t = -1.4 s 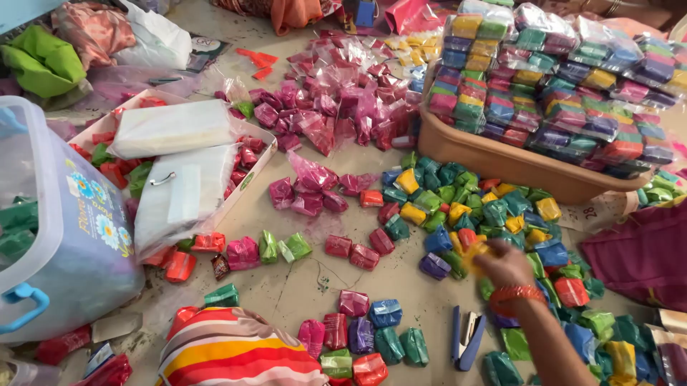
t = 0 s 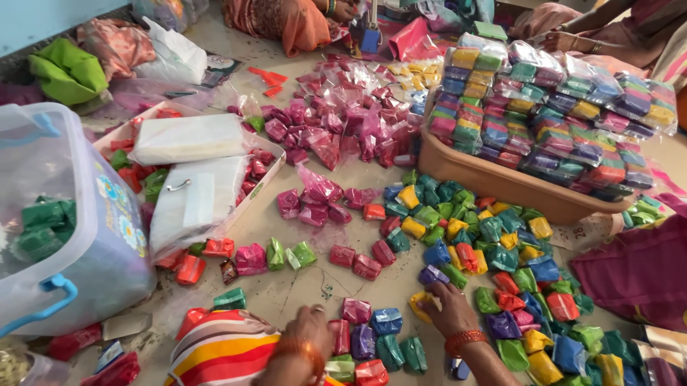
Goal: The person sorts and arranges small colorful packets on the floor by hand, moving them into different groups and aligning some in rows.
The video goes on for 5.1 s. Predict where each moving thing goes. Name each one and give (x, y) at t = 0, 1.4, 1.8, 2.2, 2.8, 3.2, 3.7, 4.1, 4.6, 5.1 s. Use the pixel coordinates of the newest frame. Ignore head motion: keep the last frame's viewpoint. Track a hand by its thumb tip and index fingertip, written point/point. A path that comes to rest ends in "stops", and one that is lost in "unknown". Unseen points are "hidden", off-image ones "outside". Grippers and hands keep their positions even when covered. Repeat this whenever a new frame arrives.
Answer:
yellow packet: (421, 306) (413, 319) (416, 311) (402, 307) hidden hidden hidden hidden hidden hidden
bright pink packet: (250, 258) (250, 258) (250, 258) (250, 258) (268, 244) (280, 234) (279, 239) (280, 241) (282, 243) (284, 245)
light green packet: (301, 255) (301, 255) (301, 255) (301, 255) (301, 255) (301, 255) (301, 255) (301, 255) (301, 255) (325, 247)
narrow light green packet: (275, 254) (275, 254) (275, 254) (275, 254) (275, 254) (275, 254) (275, 254) (275, 254) (290, 242) (303, 232)
bunch of magenta packets: (319, 199) (319, 199) (319, 199) (319, 199) (319, 199) (323, 186) (326, 148) stops
magenta packet: (288, 204) (288, 204) (288, 204) (288, 204) (288, 204) (288, 204) (288, 204) (293, 195) (301, 170) (301, 170)
magenta packet with loose wrapper: (360, 197) (360, 197) (360, 197) (360, 197) (360, 197) (360, 197) (360, 197) (360, 197) (366, 174) (371, 171)
left hand: (334, 321)/(320, 314) (348, 328)/(330, 294) (350, 353)/(358, 301) (309, 281)/(273, 261) (292, 278)/(304, 231) (305, 263)/(298, 235) (308, 247)/(295, 239) (298, 232)/(290, 228) (312, 238)/(307, 233) (360, 301)/(374, 283)
right hand: (420, 304)/(428, 294) (423, 325)/(421, 295) (397, 378)/(385, 305) (393, 356)/(381, 292) (354, 281)/(367, 240) (341, 238)/(336, 216) (343, 182)/(327, 171) (309, 215)/(293, 207) (387, 193)/(378, 187) (385, 229)/(383, 211)

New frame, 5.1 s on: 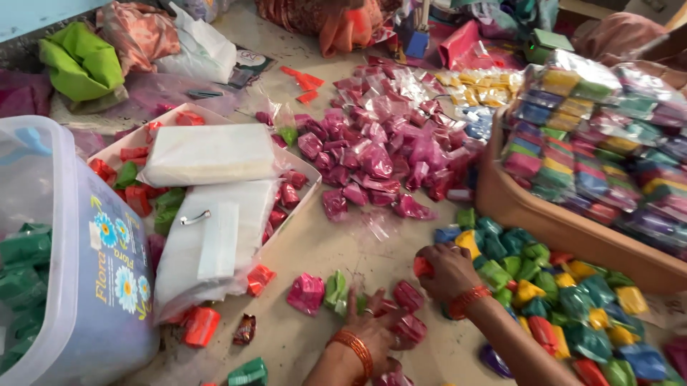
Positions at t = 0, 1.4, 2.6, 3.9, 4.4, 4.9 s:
bright pink packet: (306, 293) (303, 273) (296, 272) (296, 272) (300, 261) (296, 270)
light green packet: (356, 303) (340, 232) (389, 321) (374, 306) (318, 354) (357, 302)
narrow light green packet: (336, 291) (308, 224) stops
dark red packet: (386, 312) (356, 327) (362, 328) hidden hidden hidden
dark red packet: (408, 330) (378, 248) stops
orange packet: (424, 267) (460, 361) stops
left hand: (396, 376)/(411, 351) (299, 277)/(297, 277) (359, 300)/(358, 296) (352, 307)/(333, 280) (305, 264)/(295, 257) (332, 309)/(316, 283)
right hand: (426, 282)/(423, 259) (363, 319)/(369, 316) (403, 316)/(399, 307) (371, 309)/(377, 282) (327, 351)/(312, 330) (354, 307)/(364, 280)

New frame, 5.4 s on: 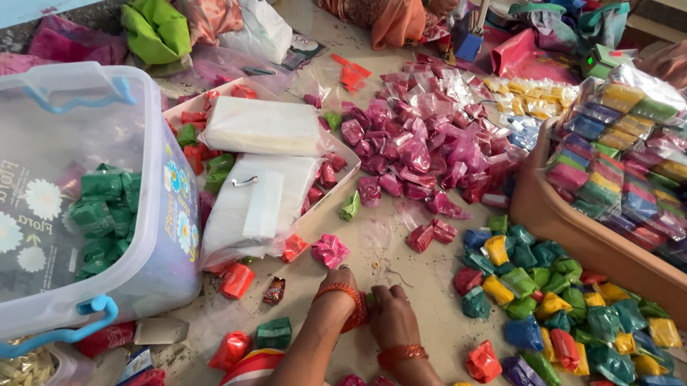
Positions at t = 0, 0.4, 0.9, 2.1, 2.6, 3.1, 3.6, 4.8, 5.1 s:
bright pink packet: (330, 251) (334, 248) (402, 265) (436, 327) (430, 319) (469, 370) (471, 352) (480, 346) (481, 344)
left hand: (349, 293)/(342, 276) (323, 242)/(316, 235) (395, 266)/(380, 251) (411, 290)/(404, 287) (418, 313)/(417, 305) (476, 381)/(462, 354) (464, 344)/(452, 334) (475, 340)/(468, 332) (483, 355)/(473, 338)
right hand: (372, 303)/(375, 290) (386, 311)/(388, 296) (413, 267)/(409, 268) (452, 323)/(443, 311) (443, 320)/(445, 314) (475, 374)/(474, 374) (479, 364)/(485, 368) (491, 366)/(490, 367) (489, 364)/(488, 364)

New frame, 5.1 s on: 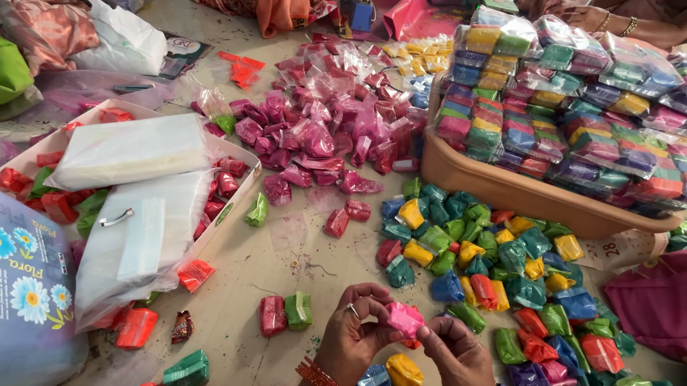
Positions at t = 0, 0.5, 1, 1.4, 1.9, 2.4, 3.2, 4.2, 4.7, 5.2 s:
bright pink packet: (405, 320) (402, 329) (406, 347) (409, 348) (400, 326) (403, 330) (394, 335) (425, 323) (423, 326) (418, 324)
left hand: (401, 333)/(388, 319) (394, 336)/(389, 329) (397, 336)/(391, 326) (400, 345)/(396, 337) (395, 319)/(403, 313) (408, 348)/(399, 300) (403, 353)/(401, 315) (409, 340)/(398, 321) (405, 337)/(396, 332) (388, 309)/(396, 301)
right hand: (423, 333)/(424, 333) (407, 348)/(409, 336) (422, 341)/(414, 335) (423, 344)/(415, 334) (419, 332)/(415, 327) (441, 320)/(432, 315) (418, 342)/(414, 322) (451, 322)/(439, 311) (446, 320)/(435, 313) (443, 324)/(439, 309)

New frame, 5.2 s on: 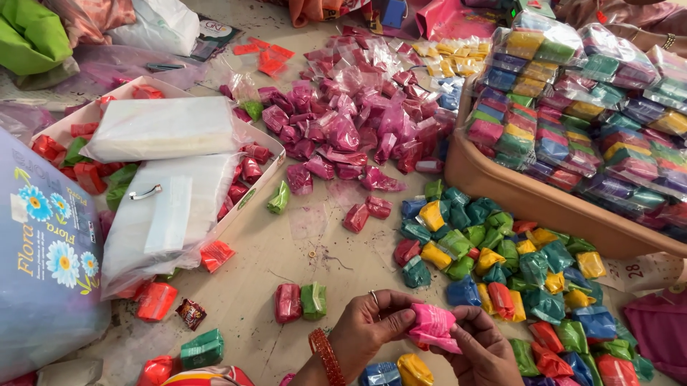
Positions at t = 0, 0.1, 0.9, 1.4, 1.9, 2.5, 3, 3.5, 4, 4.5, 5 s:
bright pink packet: (434, 327) (433, 329) (426, 326) (426, 331) (412, 347) (410, 328) (414, 331) (404, 335) (425, 343) (421, 327) (416, 325)
left hand: (407, 309)/(416, 302) (408, 313)/(420, 306) (426, 340)/(413, 323) (425, 357)/(411, 342) (413, 315)/(411, 320) (393, 303)/(396, 308) (402, 301)/(405, 307) (403, 328)/(408, 313) (420, 328)/(418, 322) (418, 324)/(413, 319) (409, 318)/(411, 310)
right hand: (457, 329)/(453, 314) (458, 330)/(454, 314) (451, 332)/(451, 323) (446, 335)/(451, 321) (431, 343)/(431, 331) (425, 339)/(427, 343) (425, 348)/(432, 348) (414, 362)/(419, 340) (441, 333)/(441, 322) (433, 322)/(434, 310) (428, 329)/(428, 320)

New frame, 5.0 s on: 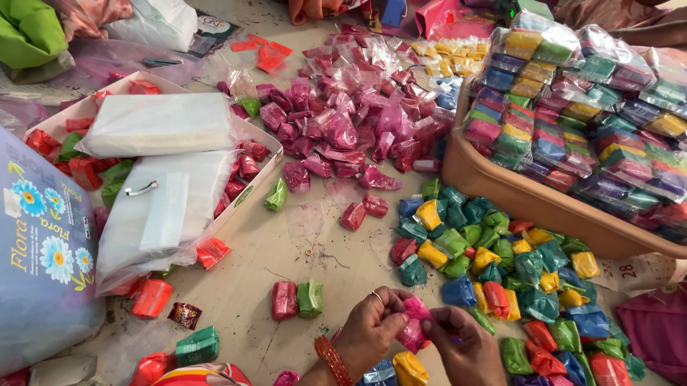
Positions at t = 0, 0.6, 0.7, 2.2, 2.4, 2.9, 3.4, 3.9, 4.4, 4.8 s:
bright pink packet: (413, 324) (402, 311) (401, 310) (397, 317) (398, 314) (397, 312) (402, 315) (259, 244) (268, 281) hidden
orange packet: (424, 319) (424, 319) (424, 319) (424, 319) (424, 319) (424, 319) (424, 319) (424, 319) (393, 313) (385, 308)
left hand: (406, 317)/(409, 309) (379, 286)/(404, 289) (378, 286)/(406, 288) (394, 296)/(392, 289) (397, 304)/(397, 296) (402, 328)/(390, 297) (409, 327)/(392, 291) (268, 239)/(256, 234) (265, 274)/(249, 273) (297, 256)/(289, 254)
right hand: (425, 328)/(425, 319) (414, 314)/(424, 285) (414, 318)/(424, 284) (412, 323)/(406, 300) (414, 321)/(407, 307) (415, 330)/(410, 306) (417, 332)/(419, 309) (437, 320)/(447, 314) (401, 327)/(406, 301) (403, 310)/(409, 298)

